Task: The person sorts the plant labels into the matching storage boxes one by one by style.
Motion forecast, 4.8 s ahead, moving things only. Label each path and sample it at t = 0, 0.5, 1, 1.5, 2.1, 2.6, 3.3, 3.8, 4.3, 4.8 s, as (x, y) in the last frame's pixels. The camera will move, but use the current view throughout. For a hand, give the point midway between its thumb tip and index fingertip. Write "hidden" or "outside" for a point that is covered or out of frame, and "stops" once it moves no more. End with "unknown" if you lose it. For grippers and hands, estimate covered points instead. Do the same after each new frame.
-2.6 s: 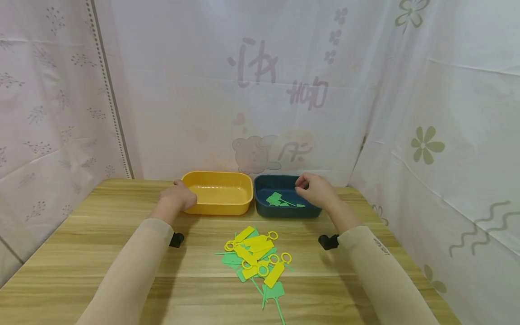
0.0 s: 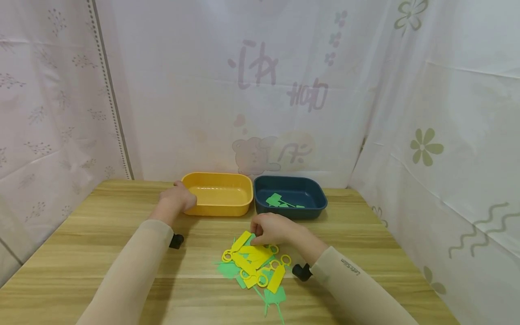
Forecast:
green T-shaped plant label: (250, 240) (246, 244) (246, 233) (252, 224) (259, 219) (266, 211) (281, 186) (290, 182) (296, 184) (291, 198)
right hand: (261, 239) (257, 239) (259, 229) (264, 221) (272, 216) (278, 209) (294, 186) (302, 181) (308, 181) (310, 185)

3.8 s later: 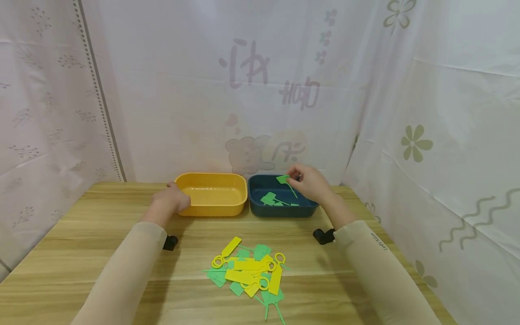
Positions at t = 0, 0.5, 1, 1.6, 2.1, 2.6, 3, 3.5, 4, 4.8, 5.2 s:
green T-shaped plant label: (284, 181) (290, 183) (285, 196) stops
right hand: (296, 179) (302, 179) (304, 183) (292, 191) (275, 211) (271, 242) (270, 251) (270, 246) (269, 247) (271, 245) (259, 244)

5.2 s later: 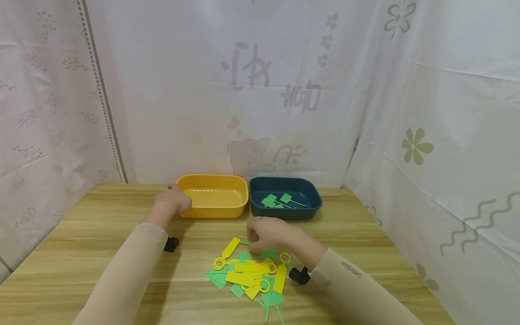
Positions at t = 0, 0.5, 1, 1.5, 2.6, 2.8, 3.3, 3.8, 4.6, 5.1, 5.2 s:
green T-shaped plant label: hidden hidden hidden (269, 250) (272, 211) (274, 203) (287, 191) (302, 193) hidden hidden hidden
right hand: (260, 245) (252, 246) (253, 245) (255, 237) (268, 197) (273, 188) (289, 175) (306, 177) (309, 183) (304, 185) (301, 187)

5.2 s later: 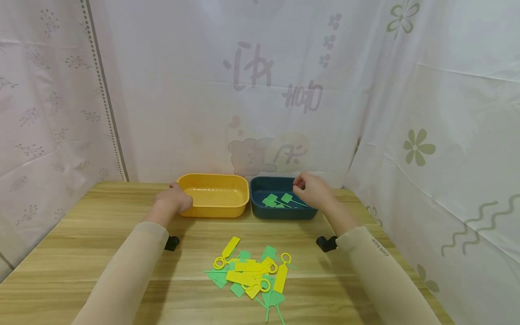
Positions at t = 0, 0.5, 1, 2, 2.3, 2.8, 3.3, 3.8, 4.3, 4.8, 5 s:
green T-shaped plant label: (245, 255) (245, 255) (245, 255) hidden hidden hidden (240, 257) (243, 247) (254, 221) (269, 204) (276, 201)
right hand: (302, 187) (272, 201) (249, 229) (246, 253) (246, 256) (247, 256) (248, 251) (252, 240) (264, 217) (279, 200) (285, 198)

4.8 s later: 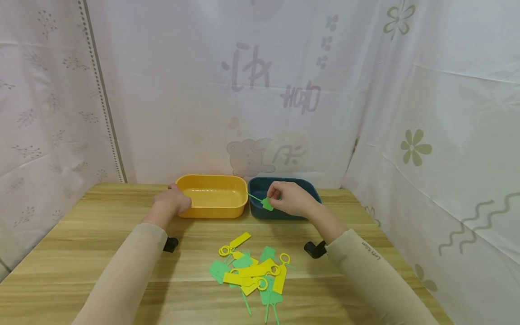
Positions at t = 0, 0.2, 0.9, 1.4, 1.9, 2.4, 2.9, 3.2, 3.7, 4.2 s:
green T-shaped plant label: (267, 204) (275, 201) (286, 198) (289, 205) stops
right hand: (278, 201) (283, 198) (298, 195) (299, 195) (291, 198) (274, 209) (257, 231) (254, 247) (251, 259) (251, 258)

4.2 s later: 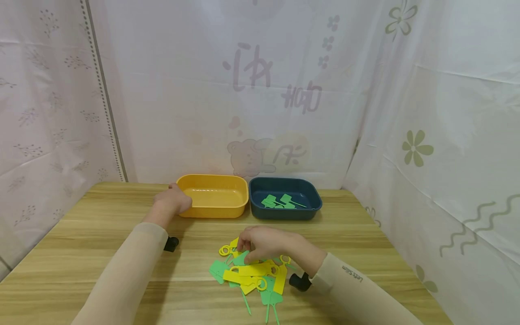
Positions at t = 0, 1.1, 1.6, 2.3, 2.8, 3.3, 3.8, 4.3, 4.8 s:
green T-shaped plant label: (241, 259) (242, 235) (249, 210) (273, 181) (288, 179) (296, 181) (300, 199) stops
right hand: (251, 258) (257, 235) (264, 212) (286, 183) (300, 180) (308, 184) (311, 188) (299, 189) (274, 200)

